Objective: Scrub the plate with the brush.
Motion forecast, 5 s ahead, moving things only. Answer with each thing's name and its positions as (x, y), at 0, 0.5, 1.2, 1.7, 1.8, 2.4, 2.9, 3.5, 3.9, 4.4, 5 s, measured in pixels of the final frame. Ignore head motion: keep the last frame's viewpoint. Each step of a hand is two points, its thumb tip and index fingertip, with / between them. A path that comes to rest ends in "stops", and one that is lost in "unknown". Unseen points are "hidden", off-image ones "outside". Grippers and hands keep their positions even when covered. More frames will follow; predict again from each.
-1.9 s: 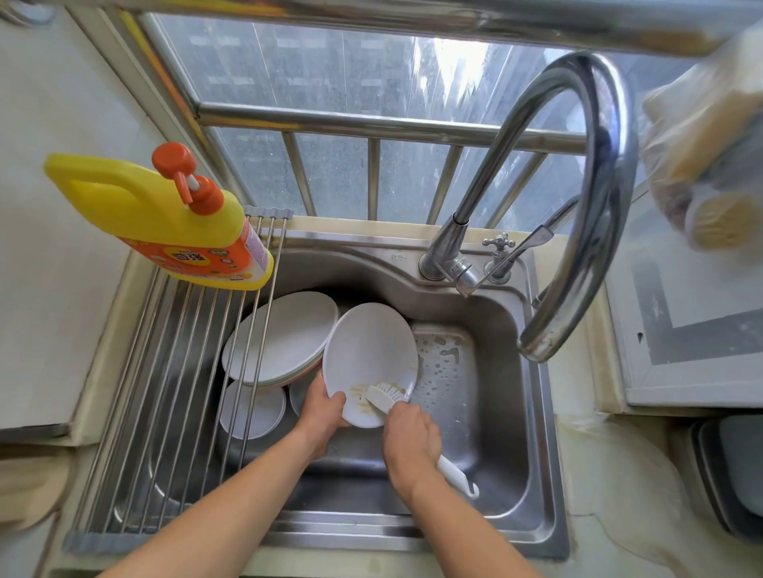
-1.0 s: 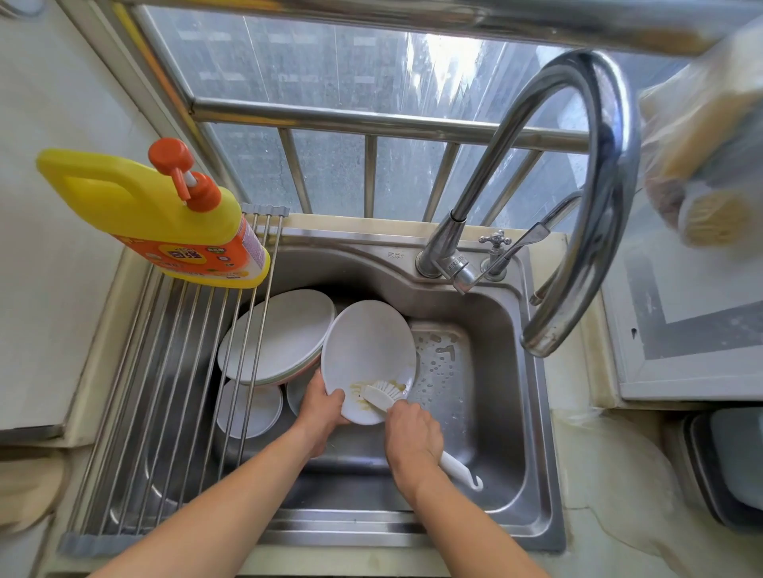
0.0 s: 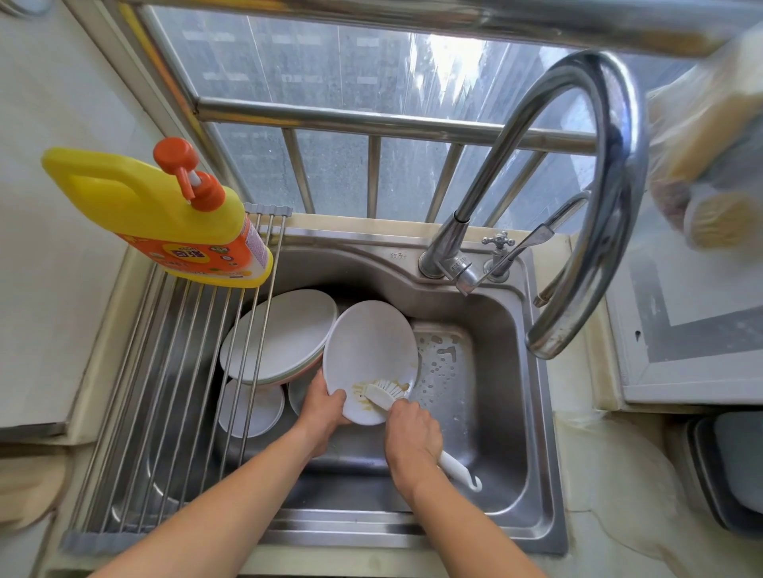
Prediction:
white round plate: (371, 360) (370, 359) (369, 360) (370, 361) (370, 363) (390, 378) (383, 371) (384, 370) (383, 388) (387, 403) (382, 377)
white dish brush: (424, 439) (416, 440) (392, 409) (375, 408) (394, 409) (404, 381) (439, 392) (409, 422) (386, 425) (401, 408) (400, 419)
left hand: (341, 400)/(343, 364) (341, 399)/(343, 365) (340, 400)/(341, 363) (349, 397)/(339, 354) (345, 398)/(337, 355) (363, 410)/(371, 386) (353, 397)/(353, 363) (360, 391)/(350, 358) (357, 408)/(347, 377) (350, 418)/(351, 384) (353, 397)/(348, 353)
right hand: (408, 410)/(402, 402) (398, 414)/(392, 405) (392, 407)/(395, 428) (376, 410)/(388, 436) (396, 404)/(400, 427) (412, 393)/(404, 415) (447, 398)/(444, 423) (415, 413)/(423, 441) (392, 409)/(397, 439) (406, 394)/(408, 420) (404, 406)/(414, 438)

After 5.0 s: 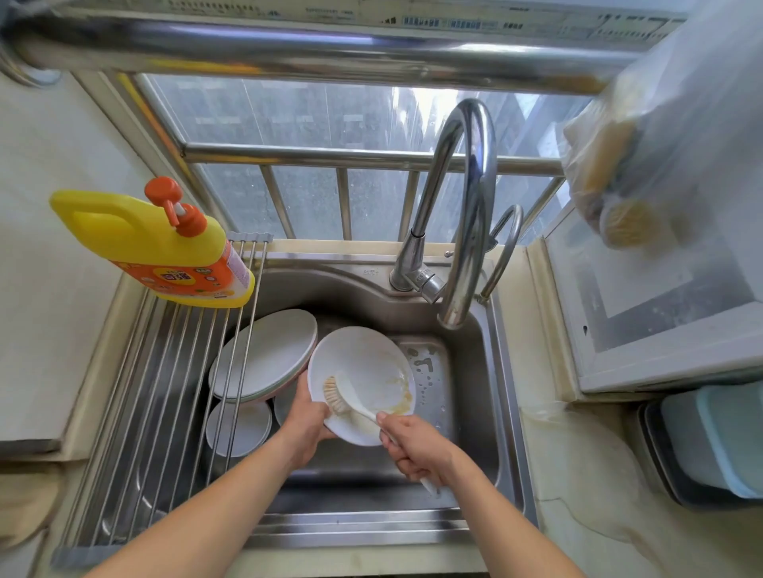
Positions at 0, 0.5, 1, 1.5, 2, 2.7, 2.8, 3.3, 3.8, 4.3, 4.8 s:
white round plate: (361, 385) (355, 381) (351, 384) (350, 383) (352, 382) (379, 401) (379, 398) (389, 388) (387, 380) (377, 402) (331, 395)
white dish brush: (378, 423) (381, 405) (369, 416) (379, 413) (406, 409) (405, 431) (405, 432) (424, 388) (450, 347) (416, 359) (408, 354)
left hand: (334, 405)/(328, 364) (322, 413)/(319, 358) (317, 419)/(317, 354) (325, 418)/(321, 349) (315, 391)/(314, 348) (360, 434)/(378, 395) (335, 424)/(371, 392) (350, 405)/(354, 415) (375, 359)/(365, 357) (344, 376)/(344, 377) (311, 381)/(323, 378)
right hand: (382, 411)/(391, 439) (385, 411)/(386, 444) (374, 422)/(391, 451) (382, 419)/(404, 450) (415, 410)/(417, 428) (413, 432)/(420, 445) (412, 432)/(421, 446) (433, 387)/(437, 416) (463, 349)/(448, 379) (432, 359)/(423, 390) (424, 350)/(431, 395)

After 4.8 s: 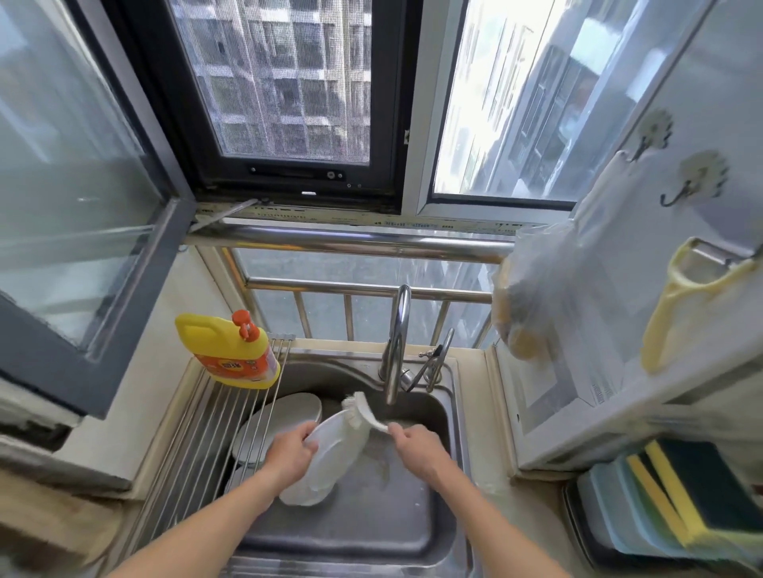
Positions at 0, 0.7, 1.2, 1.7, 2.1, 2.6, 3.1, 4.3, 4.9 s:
white round plate: (327, 458) (330, 450) (347, 448) (340, 453) (340, 438) (339, 444) (334, 445) stops
white dish brush: (381, 427) (378, 412) (368, 411) (358, 417) (357, 427) (360, 436) (369, 445) (376, 461) (342, 467)
left hand: (313, 445)/(322, 444) (310, 430)/(305, 436) (319, 424)/(321, 429) (316, 426)/(315, 430) (309, 426)/(312, 419) (306, 430)/(312, 424) (302, 433)/(304, 426) (291, 455)/(297, 443) (294, 457)/(300, 445)
right hand: (393, 424)/(396, 458) (389, 411)/(396, 445) (375, 410)/(382, 447) (370, 415)/(378, 453) (367, 426)/(372, 462) (372, 435)/(379, 459) (371, 455)/(378, 466) (382, 470)/(384, 487) (350, 472)/(353, 483)

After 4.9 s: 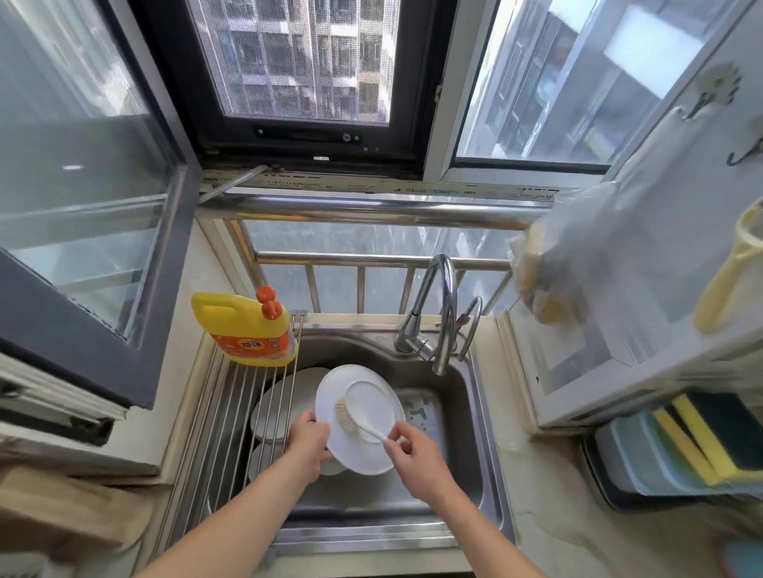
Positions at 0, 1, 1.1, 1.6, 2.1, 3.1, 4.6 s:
white round plate: (360, 420) (357, 441) (356, 439) (358, 430) (341, 399) (385, 422) (399, 445)
white dish brush: (379, 437) (379, 409) (380, 406) (396, 401) (381, 445) (432, 410) (258, 410)
left hand: (323, 431)/(329, 419) (319, 443)/(327, 433) (318, 442)/(327, 432) (322, 436)/(330, 423) (320, 420)/(315, 406) (369, 433)/(372, 432) (232, 479)/(237, 459)
right hand: (387, 442)/(392, 452) (387, 413)/(393, 425) (389, 412)/(395, 423) (402, 407)/(404, 419) (388, 451)/(395, 462) (442, 422)/(443, 434) (276, 432)/(262, 415)

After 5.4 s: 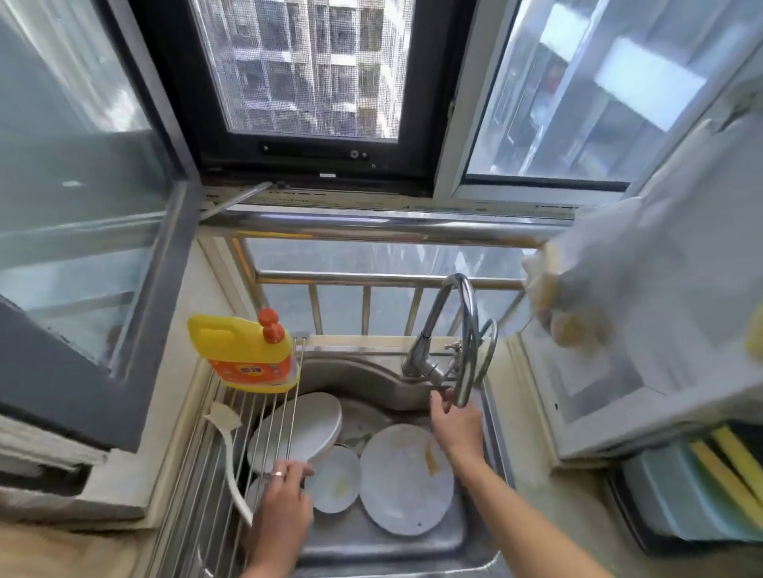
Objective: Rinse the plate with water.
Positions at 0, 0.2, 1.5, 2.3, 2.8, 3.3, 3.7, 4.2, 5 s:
white round plate: (407, 479) (407, 479) (412, 463) (419, 481) (410, 472) (403, 450) (402, 448) (402, 448) (404, 482)
chrome faucet lever: (471, 351) (471, 351) (477, 371) stops
left hand: (297, 504)/(313, 482) (325, 499)/(345, 487) (405, 507)/(400, 501) (382, 473)/(391, 479) (376, 472)/(383, 477) (371, 455)/(378, 459) (368, 453)/(376, 456) (367, 455)/(375, 458) (371, 476)/(374, 479)
right hand: (435, 397)/(438, 402) (468, 345)/(460, 366) (442, 455)/(438, 461) (395, 461)/(391, 438) (422, 463)/(420, 438) (415, 486)/(416, 485) (405, 492)/(411, 488) (401, 489)/(406, 484) (428, 473)/(433, 437)

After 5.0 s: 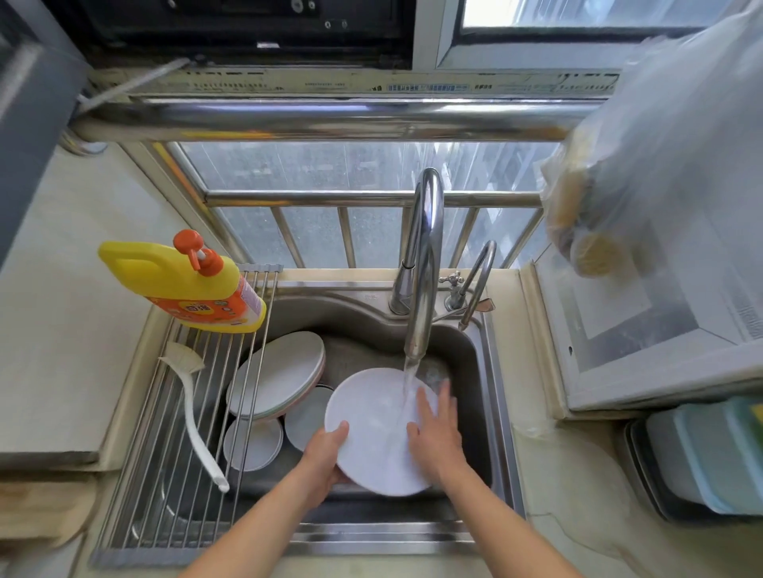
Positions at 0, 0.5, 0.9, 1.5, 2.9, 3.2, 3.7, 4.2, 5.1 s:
white round plate: (383, 430) (397, 414) (387, 420) (413, 422) (398, 407) (406, 433) (388, 429) (391, 408) (393, 426)
left hand: (346, 422)/(352, 424) (376, 434)/(357, 404) (399, 377)/(419, 413) (388, 420)/(396, 412) (363, 407)/(363, 395) (361, 398)/(365, 411) (349, 436)/(353, 408) (331, 398)/(331, 389) (359, 429)/(354, 421)
right hand: (412, 420)/(422, 382) (432, 406)/(434, 396) (400, 448)/(401, 395) (381, 416)/(365, 387) (386, 427)/(390, 429) (385, 407)/(393, 380) (427, 451)/(423, 454) (377, 448)/(359, 423) (403, 429)/(408, 404)

